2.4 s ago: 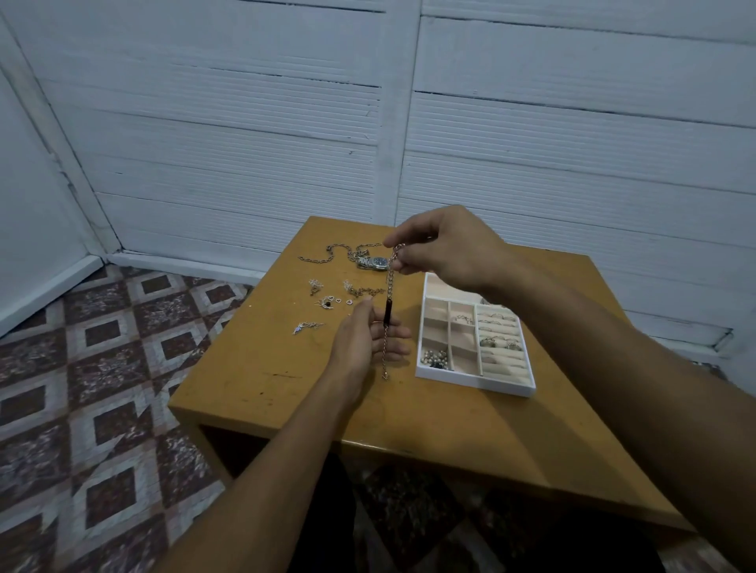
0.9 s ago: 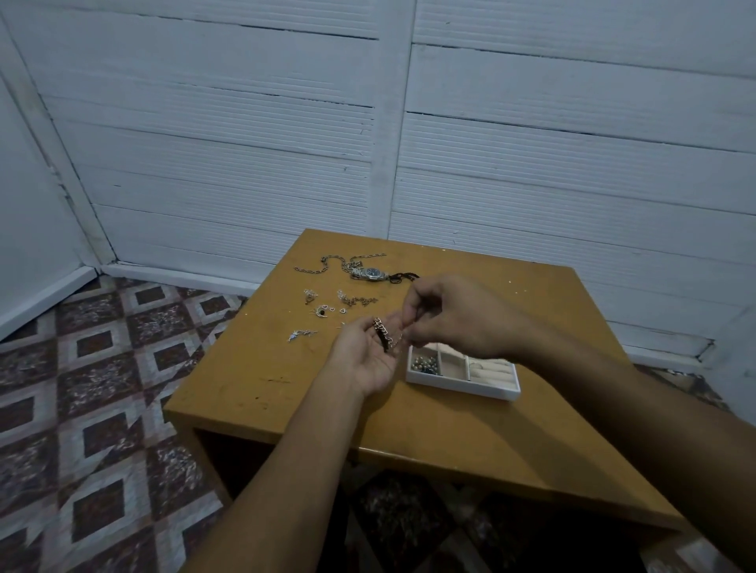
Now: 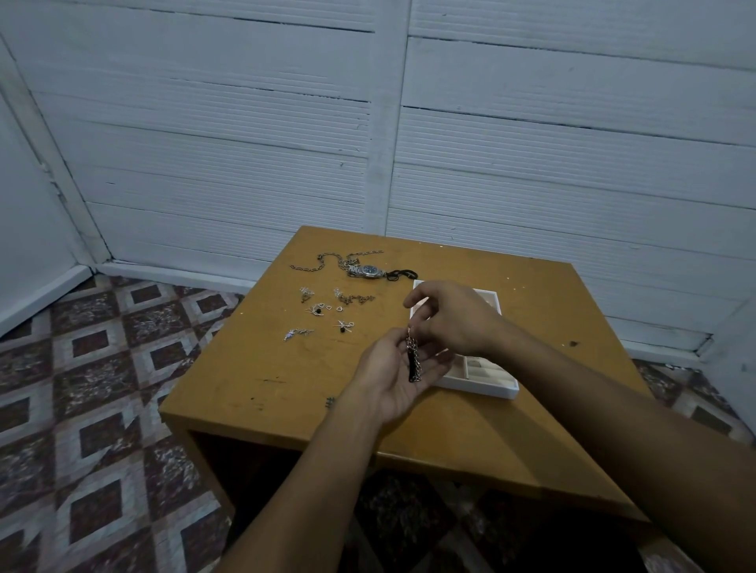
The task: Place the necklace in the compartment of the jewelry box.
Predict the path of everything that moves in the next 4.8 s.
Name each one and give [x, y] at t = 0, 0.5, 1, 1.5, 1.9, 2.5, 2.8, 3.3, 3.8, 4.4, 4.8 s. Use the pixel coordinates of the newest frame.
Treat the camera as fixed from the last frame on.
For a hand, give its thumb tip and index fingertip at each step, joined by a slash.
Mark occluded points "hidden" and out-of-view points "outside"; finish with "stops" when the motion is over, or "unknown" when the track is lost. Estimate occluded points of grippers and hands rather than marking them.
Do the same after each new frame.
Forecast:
chain bracelet with black bar: [412, 360] [421, 364] [441, 359] [453, 362] stops
thin necklace with black and heart charms: [344, 326] [344, 326] [344, 326] [344, 326] [344, 326] [344, 326] [344, 326] [344, 326] [344, 326] [351, 320] [370, 317]
left hand: [412, 330]/[442, 335] [421, 334]/[450, 341] [445, 337]/[456, 347] [452, 326]/[446, 357] [461, 317]/[450, 342] [406, 310]/[416, 319] [361, 327]/[367, 324] [304, 330]/[305, 320] [306, 322]/[308, 313] [331, 323]/[333, 309] [356, 314]/[363, 310]
right hand: [418, 327]/[405, 307] [437, 323]/[425, 314] [468, 320]/[461, 314] [473, 332]/[466, 328] [474, 335]/[466, 331] [469, 333]/[459, 323] [427, 340]/[420, 321] [373, 335]/[365, 322] [333, 325]/[344, 322] [356, 319]/[357, 320] [375, 310]/[365, 310]

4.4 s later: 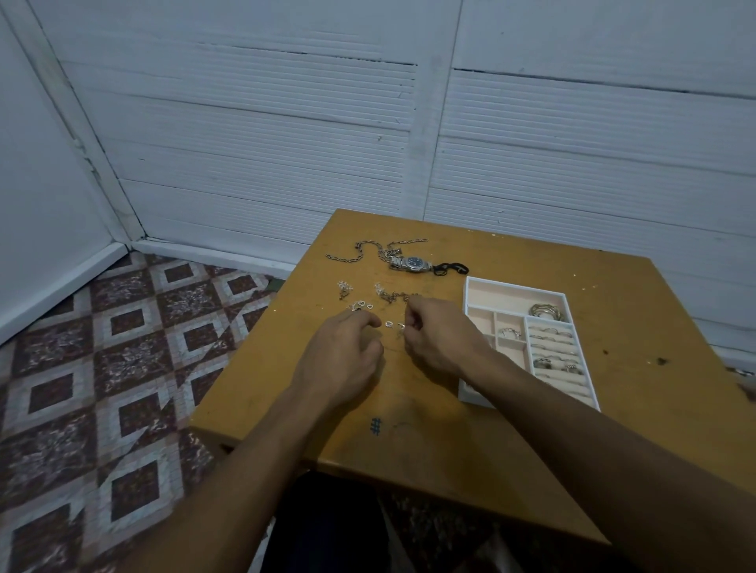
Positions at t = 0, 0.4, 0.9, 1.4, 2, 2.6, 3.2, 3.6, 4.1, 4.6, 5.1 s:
thin necklace with black and heart charms: [397, 325] [424, 328] [469, 362] [490, 368] [492, 363] [505, 356] [500, 365] [495, 389] [497, 384] [472, 336] [484, 349]
left hand: [377, 331]/[379, 314] [409, 324]/[415, 318] [432, 330]/[467, 341] [467, 353]/[500, 362] [484, 352]/[508, 362] [495, 376]/[496, 361] [493, 376]/[508, 378] [489, 364]/[517, 372] [490, 366]/[515, 371] [477, 314]/[489, 326] [488, 301]/[494, 323]
right hand: [404, 326]/[406, 328] [433, 321]/[421, 321] [475, 356]/[471, 355] [493, 349]/[492, 352] [503, 354]/[499, 359] [513, 331]/[519, 331] [523, 335]/[509, 340] [513, 359]/[505, 370] [515, 366]/[499, 356] [522, 340]/[516, 330] [528, 343]/[518, 339]

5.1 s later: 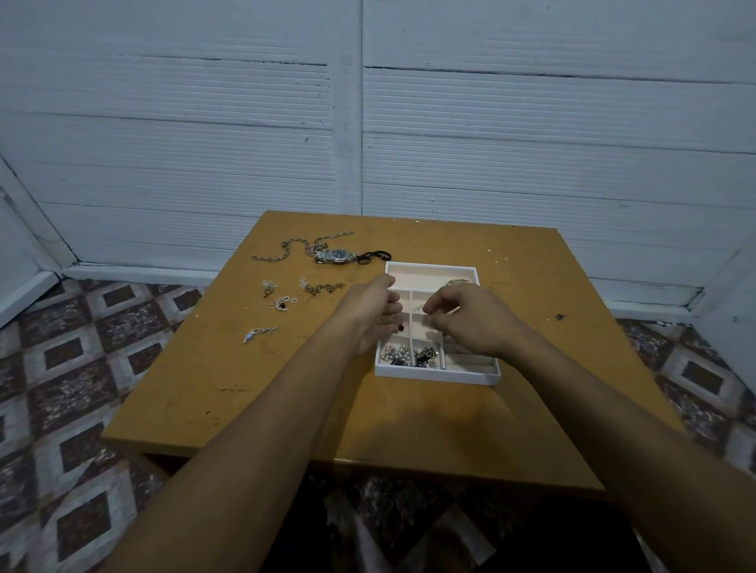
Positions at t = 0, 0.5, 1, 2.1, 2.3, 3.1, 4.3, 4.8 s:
thin necklace with dark round pendant and heart charms: [283, 304] [283, 304] [283, 304] [278, 305] [284, 300] [346, 316] [390, 360] [397, 348]
left hand: [394, 280]/[403, 300] [403, 277]/[412, 299] [327, 305]/[334, 307] [247, 326]/[255, 313] [251, 322]/[257, 308] [311, 293]/[344, 294] [364, 334]/[367, 300] [346, 340]/[344, 311]
right hand: [430, 314]/[423, 311] [428, 313]/[421, 312] [380, 309]/[370, 310] [279, 303]/[283, 304] [284, 296]/[288, 299] [349, 294]/[341, 290] [417, 348]/[388, 362] [411, 348]/[401, 355]

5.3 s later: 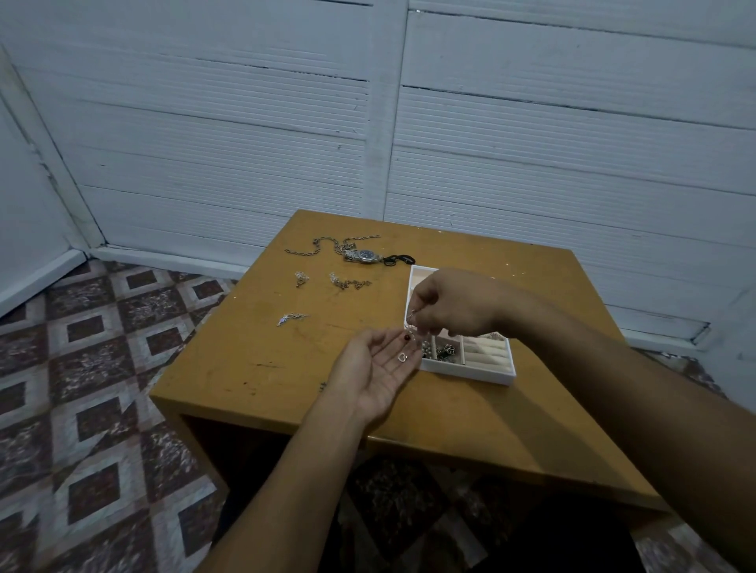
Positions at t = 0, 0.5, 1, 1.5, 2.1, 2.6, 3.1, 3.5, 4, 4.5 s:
thin necklace with dark round pendant and heart charms: [408, 340] [414, 344] [409, 351] [401, 340] [415, 311] [423, 325] stops
left hand: [394, 336]/[410, 334] [398, 336]/[418, 341] [399, 333]/[417, 331] [386, 320]/[412, 329] [419, 287]/[427, 303] [432, 280]/[431, 300] [426, 268]/[429, 288] [345, 277]/[358, 283] [308, 278]/[310, 270] [324, 291]/[326, 272]
right hand: [415, 322]/[411, 325] [414, 308]/[411, 316] [412, 343]/[403, 346] [439, 313]/[429, 315] [452, 310]/[442, 313] [457, 308]/[446, 312] [451, 307]/[441, 312] [399, 294]/[391, 293] [353, 287]/[359, 276] [363, 277]/[363, 281]

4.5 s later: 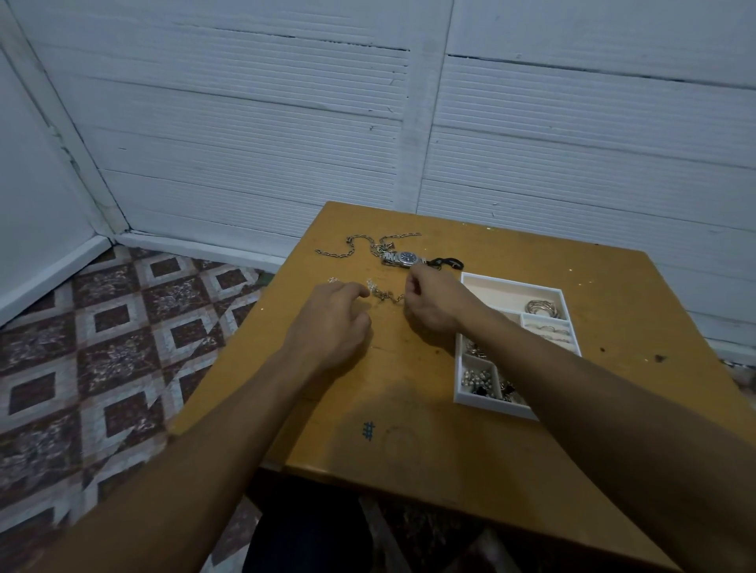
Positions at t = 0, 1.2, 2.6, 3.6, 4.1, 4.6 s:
gold link chain: [393, 298] [475, 354] [463, 380] [490, 405] [485, 380] [498, 371]
left hand: [365, 307]/[365, 282] [439, 307]/[487, 337] [455, 343]/[481, 341] [492, 370]/[517, 373] [500, 355]/[515, 367] [527, 344]/[522, 353]
right hand: [409, 290]/[408, 294] [483, 292]/[468, 301] [503, 419]/[484, 407] [511, 379]/[483, 358] [544, 341]/[526, 345] [563, 350]/[546, 350]

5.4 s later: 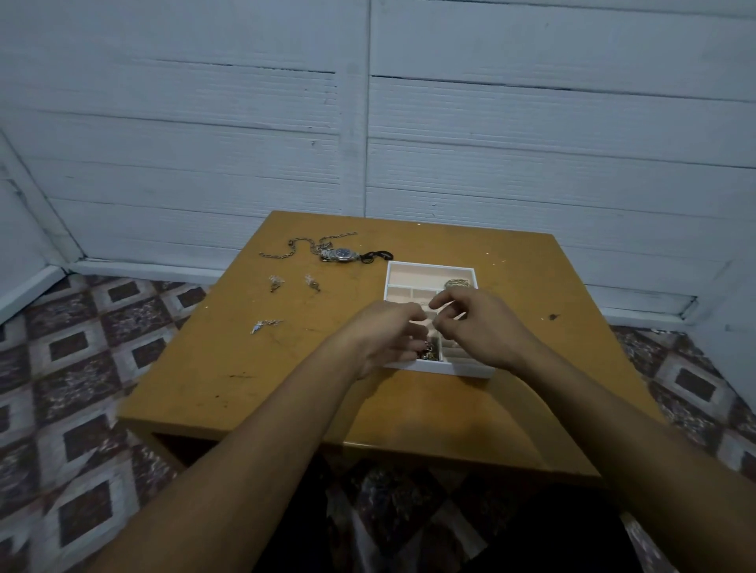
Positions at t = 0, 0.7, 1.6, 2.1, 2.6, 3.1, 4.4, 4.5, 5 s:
thin silver necklace with pale blue charm: [262, 325] [262, 325] [262, 325] [274, 337] [304, 335] [346, 332] [331, 317] stops
left hand: [424, 317]/[428, 325] [266, 329]/[267, 324] [239, 330]/[242, 316] [261, 323]/[263, 305] [284, 303]/[295, 303] [329, 276]/[378, 306] [322, 298]/[361, 303] [317, 297]/[354, 300] [317, 294]/[357, 299]
right hand: [441, 318]/[428, 308] [315, 316]/[304, 313] [270, 318]/[276, 320] [289, 318]/[281, 314] [322, 288]/[316, 296] [347, 246]/[343, 253] [343, 287]/[335, 294] [347, 306]/[336, 314] [366, 352]/[366, 361]

